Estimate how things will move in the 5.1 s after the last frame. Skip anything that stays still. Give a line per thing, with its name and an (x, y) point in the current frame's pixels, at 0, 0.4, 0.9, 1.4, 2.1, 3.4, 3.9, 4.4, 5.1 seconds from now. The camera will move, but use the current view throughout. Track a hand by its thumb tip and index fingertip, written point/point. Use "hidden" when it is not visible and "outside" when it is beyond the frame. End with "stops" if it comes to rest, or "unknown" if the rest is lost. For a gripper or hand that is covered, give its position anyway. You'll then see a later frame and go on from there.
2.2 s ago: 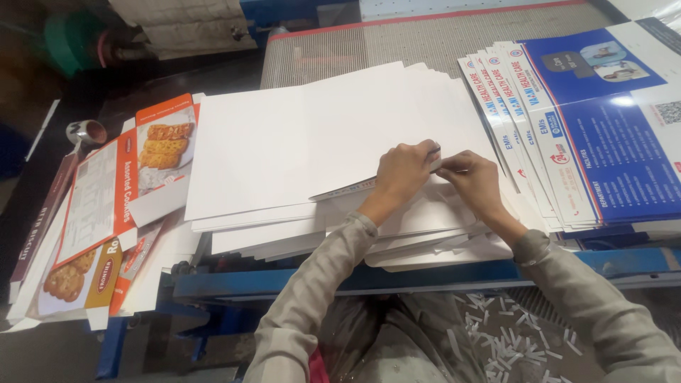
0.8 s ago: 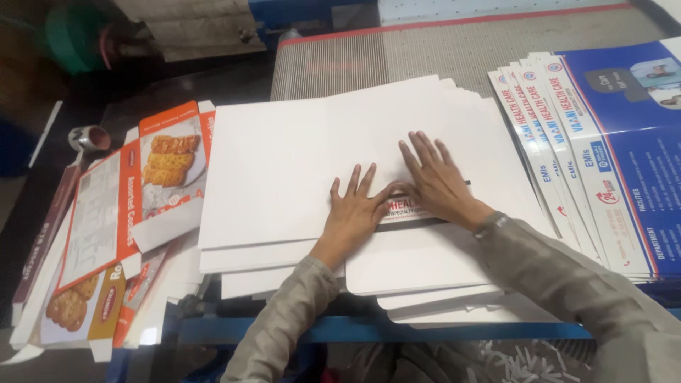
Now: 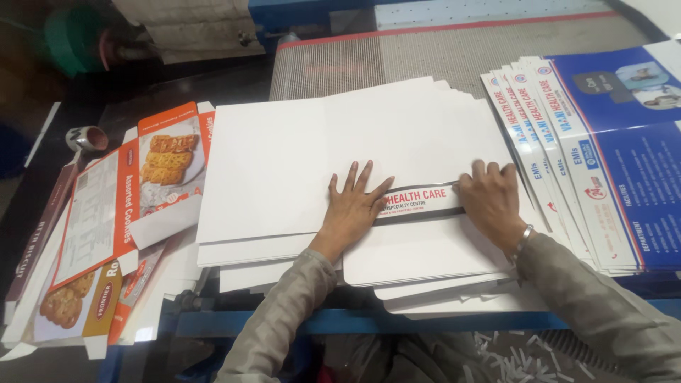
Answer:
blue and white printed health care folder: (328, 162) (334, 163) (329, 161) (329, 162) (328, 154) (344, 151) (471, 157) outside outside
left hand: (387, 200)/(392, 178) (389, 224)/(390, 183) (397, 202)/(400, 171) (409, 199)/(408, 170) (422, 203)/(416, 204) (482, 203)/(466, 192) (322, 266)/(300, 233) (417, 296)/(390, 224) (448, 270)/(416, 238)
right hand: (456, 188)/(466, 183) (350, 221)/(346, 177) (394, 194)/(397, 150) (420, 217)/(421, 172) (453, 205)/(443, 196) (475, 195)/(468, 190) unknown

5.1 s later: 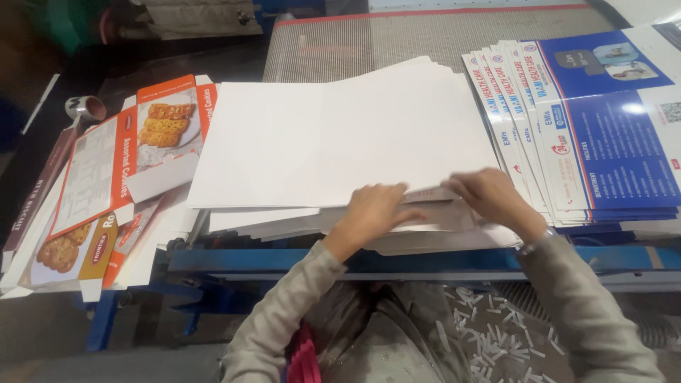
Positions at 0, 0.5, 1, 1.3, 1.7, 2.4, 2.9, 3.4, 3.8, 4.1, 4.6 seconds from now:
blue and white printed health care folder: (325, 140) (314, 131) (306, 131) (305, 130) (306, 129) (306, 131) (306, 131) (310, 133) (320, 127) (324, 131) (319, 128)
left hand: (426, 223)/(399, 198) (414, 177)/(416, 173) (416, 187)/(422, 177) (418, 186)/(424, 174) (421, 180)/(417, 176) (422, 178)/(418, 175) (436, 152)/(424, 156) (411, 164)/(404, 138) (358, 160)/(385, 147) (376, 176)/(380, 149) (371, 184)/(379, 167)
right hand: (445, 189)/(448, 191) (433, 178)/(431, 170) (428, 181)/(427, 172) (429, 177)/(427, 167) (432, 176)/(432, 170) (458, 183)/(464, 181) (461, 180)/(462, 170) (450, 160)/(453, 154) (456, 164)/(461, 164) (454, 161)/(458, 158) (367, 165)/(374, 124)

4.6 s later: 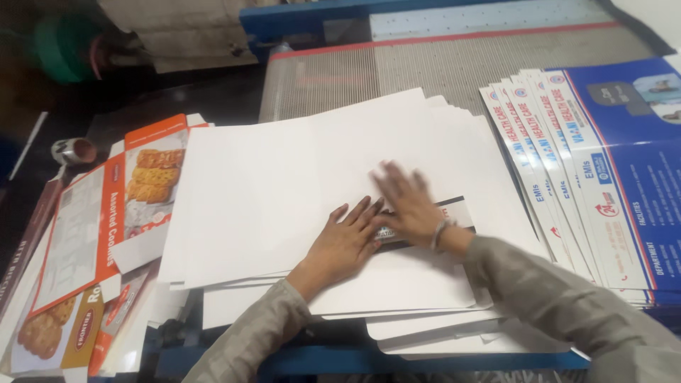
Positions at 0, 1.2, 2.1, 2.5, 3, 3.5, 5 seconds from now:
blue and white printed health care folder: (311, 186) (344, 181) (352, 175) (365, 123) (513, 141) outside outside
blue and white printed health care folder: hidden (300, 222) (300, 222) (300, 222) (300, 222) (300, 222) (316, 207)
left hand: (376, 245)/(383, 222) (425, 241)/(410, 230) (450, 245)/(434, 249) (432, 290)/(411, 228) (320, 322)/(292, 275) (378, 337)/(354, 263) (448, 229)/(433, 224)
right hand: (370, 220)/(374, 173) (463, 228)/(462, 223) (440, 253)/(448, 249) (540, 185)/(538, 190) unknown

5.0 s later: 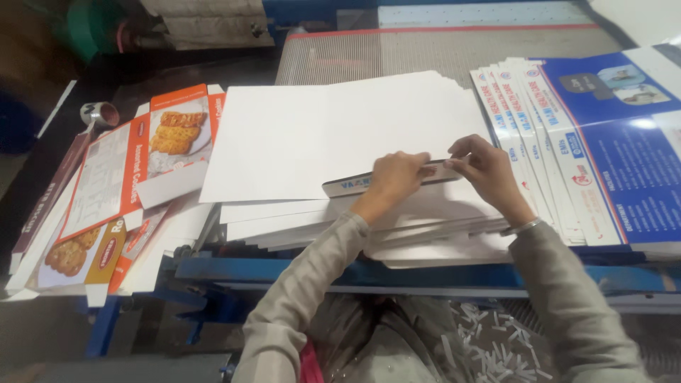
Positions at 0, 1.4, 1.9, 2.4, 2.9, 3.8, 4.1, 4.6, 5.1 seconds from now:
blue and white printed health care folder: (328, 138) (320, 130) (321, 131) (311, 131) (318, 136) (333, 122) stops
left hand: (437, 174)/(425, 172) (439, 172)/(438, 167) (437, 177)/(438, 170) (435, 153)/(428, 152) (439, 161)/(434, 156) (387, 192)/(397, 155) (383, 179)/(396, 160) (386, 172)/(396, 155) (426, 184)/(417, 177)
right hand: (451, 164)/(456, 158) (449, 166)/(448, 160) (445, 170)/(453, 168) (524, 226)/(516, 214) (445, 170)/(447, 165) (359, 187)/(350, 150) (391, 153)/(396, 115) (397, 162)/(401, 128) (436, 182)/(435, 177)

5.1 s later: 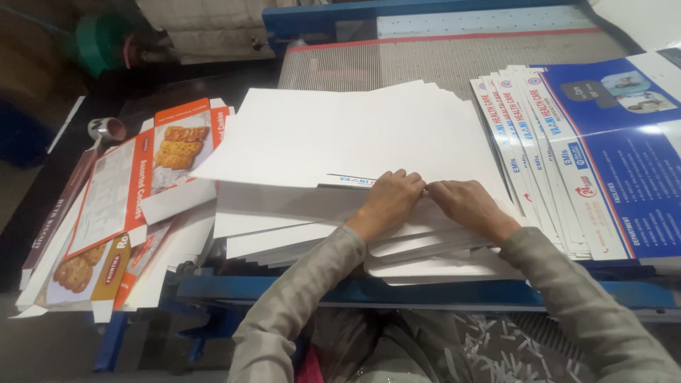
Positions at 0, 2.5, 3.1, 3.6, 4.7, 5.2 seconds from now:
blue and white printed health care folder: (332, 140) (644, 148) stops
blue and white printed health care folder: (314, 204) (314, 204) (332, 153) (301, 146) stops
left hand: (425, 198)/(416, 191) (406, 260)/(384, 199) (371, 219)/(369, 206) (411, 189)/(405, 189) (412, 189)/(407, 186) (416, 189)/(410, 187)
right hand: (436, 195)/(434, 190) (661, 190)/(669, 169) (466, 177)/(456, 177) (419, 187)/(415, 179) (417, 183)/(418, 180) (577, 308)/(574, 299)

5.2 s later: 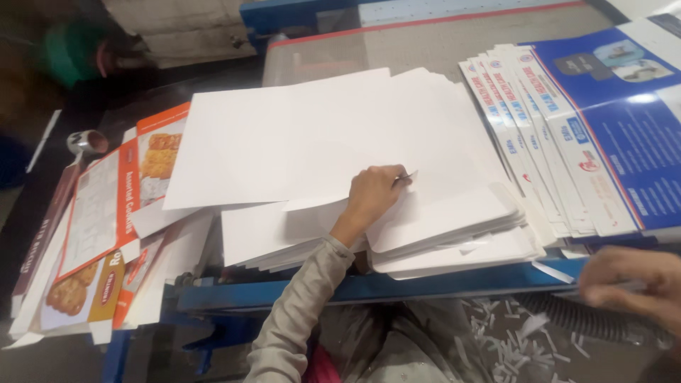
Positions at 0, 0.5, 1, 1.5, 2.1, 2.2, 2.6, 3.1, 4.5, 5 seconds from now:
blue and white printed health care folder: (289, 141) (308, 147) (316, 147) (310, 145) (319, 144) (318, 146) (314, 142) (332, 135) (361, 119) hidden
left hand: (410, 180)/(404, 179) (433, 173)/(424, 174) (377, 180)/(376, 149) (373, 182)/(374, 163) (371, 180)/(379, 159) (370, 179)/(377, 159) (374, 180)/(369, 154) (420, 171)/(406, 172) (456, 164)/(445, 143) (365, 246)/(352, 208)
right hand: (575, 286)/(571, 278) (434, 179)/(436, 171) (450, 166)/(452, 167) (391, 179)/(386, 155) (379, 147)/(376, 116) (379, 147)/(379, 112) (428, 186)/(425, 160) (434, 174)/(438, 164) (466, 153)/(459, 145) unknown

